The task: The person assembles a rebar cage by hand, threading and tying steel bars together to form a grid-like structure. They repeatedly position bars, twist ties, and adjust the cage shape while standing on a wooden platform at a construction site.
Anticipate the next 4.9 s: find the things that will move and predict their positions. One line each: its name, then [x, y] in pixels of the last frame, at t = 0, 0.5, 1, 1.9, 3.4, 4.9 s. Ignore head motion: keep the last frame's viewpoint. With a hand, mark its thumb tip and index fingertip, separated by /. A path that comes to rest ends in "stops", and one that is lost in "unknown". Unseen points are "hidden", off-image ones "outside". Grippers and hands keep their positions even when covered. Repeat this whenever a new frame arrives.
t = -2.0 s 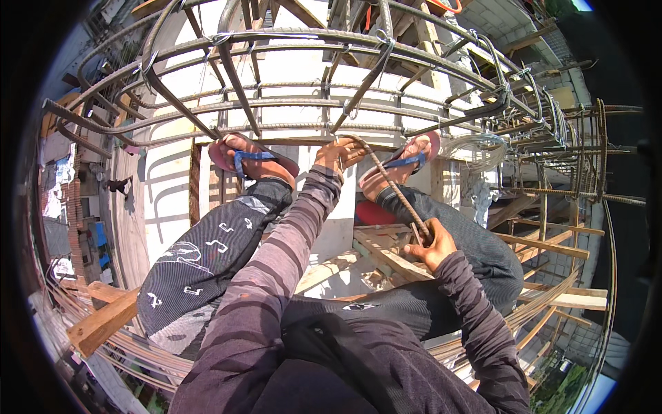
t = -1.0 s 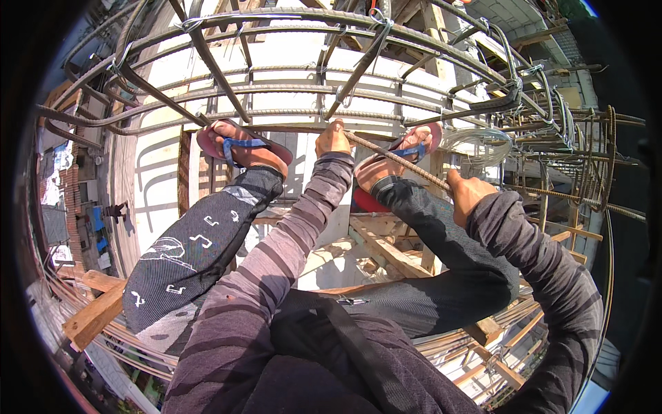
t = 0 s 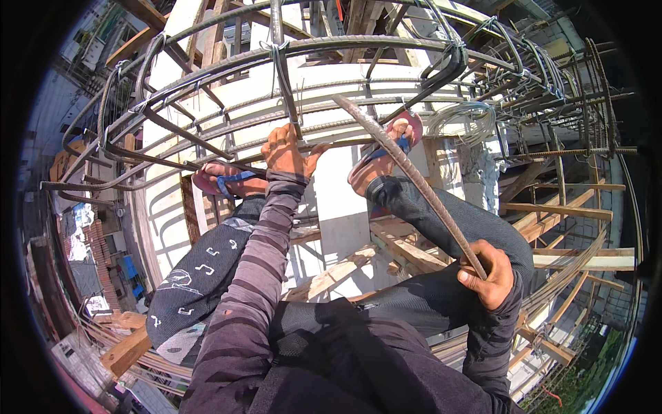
bent rebar hook tool: [422, 186] [612, 209] [558, 201] [532, 184] [515, 195] [504, 152]
short piece of tie wire: hidden hidden hidden hidden [452, 69] [470, 46]
left hand: [319, 147]/[294, 123] [313, 124]/[286, 129] [359, 171]/[349, 164] [473, 108]/[471, 99] [451, 87]/[446, 86] [472, 66]/[459, 60]
right hand: [455, 274]/[462, 261] [558, 258]/[556, 263] [528, 260]/[536, 262] [512, 257]/[520, 255] [507, 257]/[517, 252] [512, 189]/[509, 195]

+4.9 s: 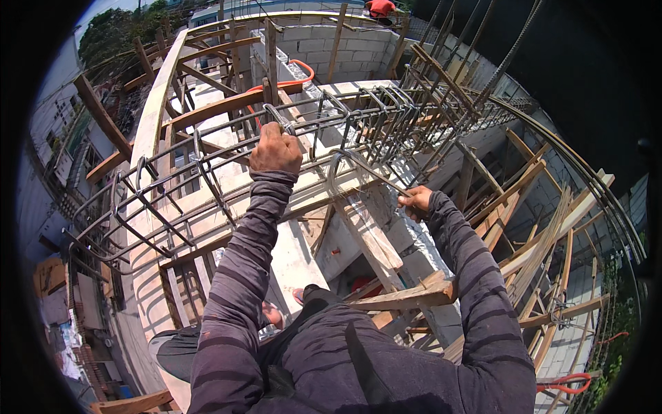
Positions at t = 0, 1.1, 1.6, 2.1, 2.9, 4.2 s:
bent rebar hook tool: [379, 177] [195, 256] [191, 258] [195, 240] [216, 283] [223, 250]
short piece of tie wire: [281, 124] [225, 284] [225, 294] [233, 280] [250, 309] [168, 227]
left hand: [286, 134]/[280, 135] [211, 278]/[223, 276] [206, 274]/[215, 274] [237, 280]/[233, 275] [253, 314]/[256, 309] [163, 238]/[160, 237]
right hand: [399, 199]/[402, 206] [238, 284]/[241, 276] [233, 289]/[228, 277] [240, 282]/[240, 276] [263, 321]/[264, 324] [260, 289]/[265, 288]

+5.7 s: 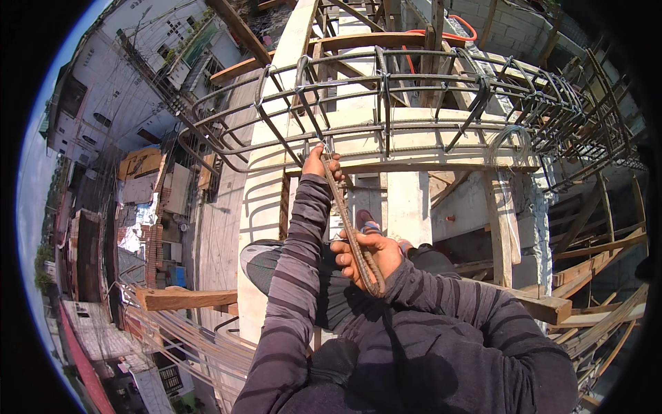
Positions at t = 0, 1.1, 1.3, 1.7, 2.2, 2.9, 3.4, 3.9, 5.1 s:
bent rebar hook tool: [348, 225] [387, 190] [370, 192] [388, 165] [388, 179] [385, 193] [353, 211] [388, 179] [535, 132]
short piece of tie wire: [327, 148] [330, 144] [332, 142] [332, 145] [328, 125] [337, 141] [331, 145] hidden hidden
left hand: [316, 145]/[336, 156] [336, 148]/[342, 147] [340, 149]/[342, 151] [341, 147]/[350, 141] [340, 126]/[344, 138] [338, 139]/[342, 137] [332, 140]/[343, 141] [354, 141]/[361, 139] [323, 144]/[306, 142]
right hand: [358, 232]/[341, 233] [430, 220]/[413, 223] [413, 238]/[390, 237] [430, 217]/[424, 203] [429, 186]/[415, 207] [418, 233]/[428, 226] [386, 225]/[379, 240] [413, 216]/[422, 215] [492, 169]/[494, 174]

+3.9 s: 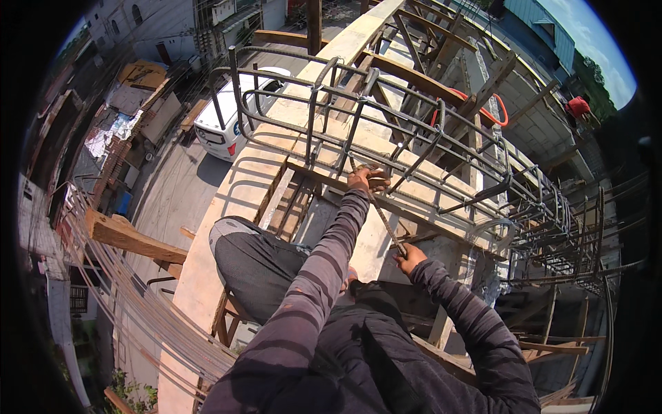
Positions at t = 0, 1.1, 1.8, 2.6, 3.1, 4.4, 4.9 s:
bent rebar hook tool: [381, 214] [524, 234] [533, 206] [606, 198] [514, 204] [347, 233] [406, 212]
short piece of tie wire: hidden hidden hidden [564, 176] [436, 247] [357, 294] [320, 242]
left hand: [367, 166]/[373, 166] [341, 155]/[326, 145] [321, 228]/[309, 215] [335, 223]/[331, 216] [409, 294]/[428, 217] [351, 300]/[353, 303] [319, 240]/[319, 253]
right hand: [388, 257]/[396, 260] [475, 248]/[474, 252] [500, 220]/[502, 223] [562, 200]/[557, 200] [447, 256]/[440, 254] [365, 319]/[361, 321] [395, 278]/[396, 280]

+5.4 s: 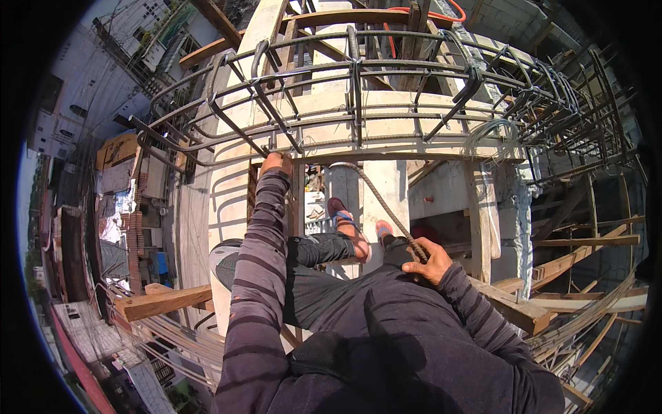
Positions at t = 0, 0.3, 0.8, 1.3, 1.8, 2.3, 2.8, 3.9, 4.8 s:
bent rebar hook tool: [385, 205] [359, 193] [347, 200] [340, 195] [344, 217] [337, 221] [346, 219] [353, 188] [362, 196]
short piece of tie wire: [273, 150] [268, 148] [275, 152] [322, 157] [321, 152] [317, 155] [322, 162] [289, 165] hidden
left hand: [286, 156]/[282, 161] [277, 157]/[269, 160] [282, 162]/[277, 164] [319, 163]/[327, 165] [324, 154]/[329, 161] [322, 158]/[323, 160] [322, 167]/[319, 171] [305, 175]/[306, 176] [296, 167]/[297, 161]
right hand: [403, 266]/[408, 252] [377, 231]/[379, 222] [355, 232]/[359, 231] [356, 238]/[362, 230] [358, 237]/[355, 238] [350, 248]/[349, 243] [346, 245]/[352, 247] [381, 222]/[377, 224] [385, 208]/[374, 219]

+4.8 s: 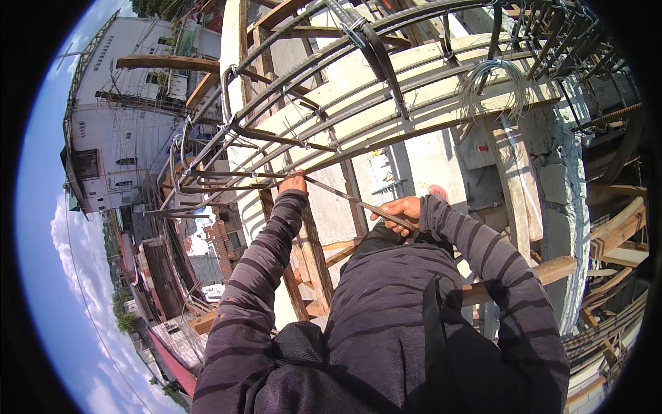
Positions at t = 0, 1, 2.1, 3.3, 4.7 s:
bent rebar hook tool: [354, 201] [360, 198] [318, 221] [368, 186] [401, 203]
short piece of tie wire: hidden [311, 177] [308, 169] [324, 171] hidden
left hand: [299, 179]/[300, 172] [314, 182]/[316, 178] [301, 182]/[312, 170] unknown
right hand: [382, 208]/[373, 221] [384, 206]/[394, 208] [338, 243]/[345, 243] [402, 211]/[409, 207] [407, 247]/[419, 244]

